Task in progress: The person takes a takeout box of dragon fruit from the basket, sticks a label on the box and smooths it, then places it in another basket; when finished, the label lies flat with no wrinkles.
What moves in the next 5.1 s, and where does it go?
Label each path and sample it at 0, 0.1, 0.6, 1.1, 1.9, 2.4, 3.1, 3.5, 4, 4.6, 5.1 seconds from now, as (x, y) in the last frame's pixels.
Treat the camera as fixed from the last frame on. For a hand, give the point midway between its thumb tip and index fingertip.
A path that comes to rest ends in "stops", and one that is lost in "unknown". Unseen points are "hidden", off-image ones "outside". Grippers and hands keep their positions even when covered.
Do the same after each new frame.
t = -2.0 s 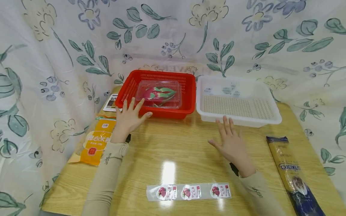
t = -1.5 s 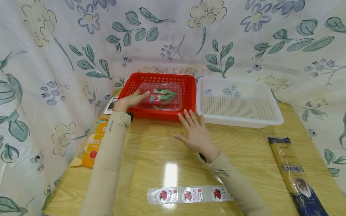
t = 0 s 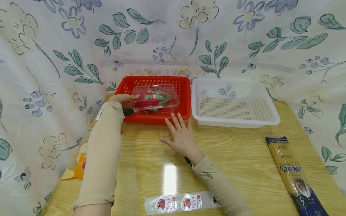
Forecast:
clear plastic box of dragon fruit: (155, 98) (154, 97) (155, 93) (157, 90) (176, 111) (185, 132) (188, 152) stops
white label backing strip: (187, 202) (187, 202) (187, 202) (187, 202) (187, 202) (187, 202) (187, 202) (187, 202) (188, 201) (182, 191) (175, 187)
dragon fruit label sticker: (216, 200) (216, 200) (216, 200) (216, 200) (216, 200) (216, 200) (216, 200) (216, 200) (217, 200) (205, 183) (198, 185)
left hand: (129, 97) (131, 95) (132, 92) (132, 89) (146, 112) (154, 131) (160, 149) (162, 148) (160, 181) (155, 185) (151, 188)

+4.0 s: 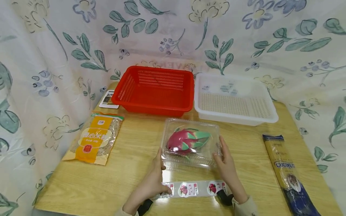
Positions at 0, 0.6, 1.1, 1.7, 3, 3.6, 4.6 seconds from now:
white label backing strip: (187, 189) (182, 180) (176, 175) (173, 155) (186, 142) (192, 142) (184, 187)
dragon fruit label sticker: (216, 188) (206, 172) (200, 173) (186, 164) (184, 154) (184, 158) (183, 149)
left hand: (162, 168) (157, 173) (154, 174) (161, 147) (182, 169) (177, 169) (176, 159)
right hand: (214, 144) (214, 144) (214, 144) (189, 168) (185, 164) (185, 167) (185, 193)

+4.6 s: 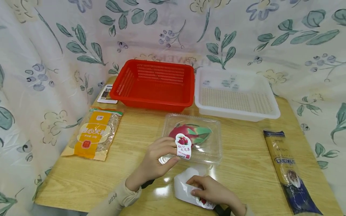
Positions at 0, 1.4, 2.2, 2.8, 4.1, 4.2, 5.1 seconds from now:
white label backing strip: (184, 186) (191, 182) stops
dragon fruit label sticker: (183, 146) (199, 161) (196, 157) (194, 147) (191, 134) stops
left hand: (176, 157) (189, 167) (191, 173) (185, 156) (182, 141) (182, 141) (187, 136)
right hand: (185, 190) (199, 154) (191, 152) (193, 139) (190, 128) stops

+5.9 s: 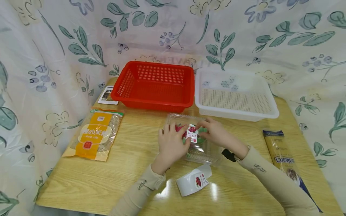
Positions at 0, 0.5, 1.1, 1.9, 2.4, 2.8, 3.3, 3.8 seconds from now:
clear plastic box of dragon fruit: (191, 138) (192, 138) (194, 139) (224, 116) (240, 88) (238, 84) (229, 91) (228, 96)
dragon fruit label sticker: (192, 134) (192, 134) (193, 135) (222, 112) (240, 80) (236, 77) (227, 84) (226, 91)
left hand: (185, 132) (172, 129) (168, 129) (191, 109) (206, 102) (207, 109) (205, 112) (205, 112)
right hand: (195, 133) (208, 135) (216, 139) (253, 112) (268, 80) (260, 75) (249, 82) (245, 87)

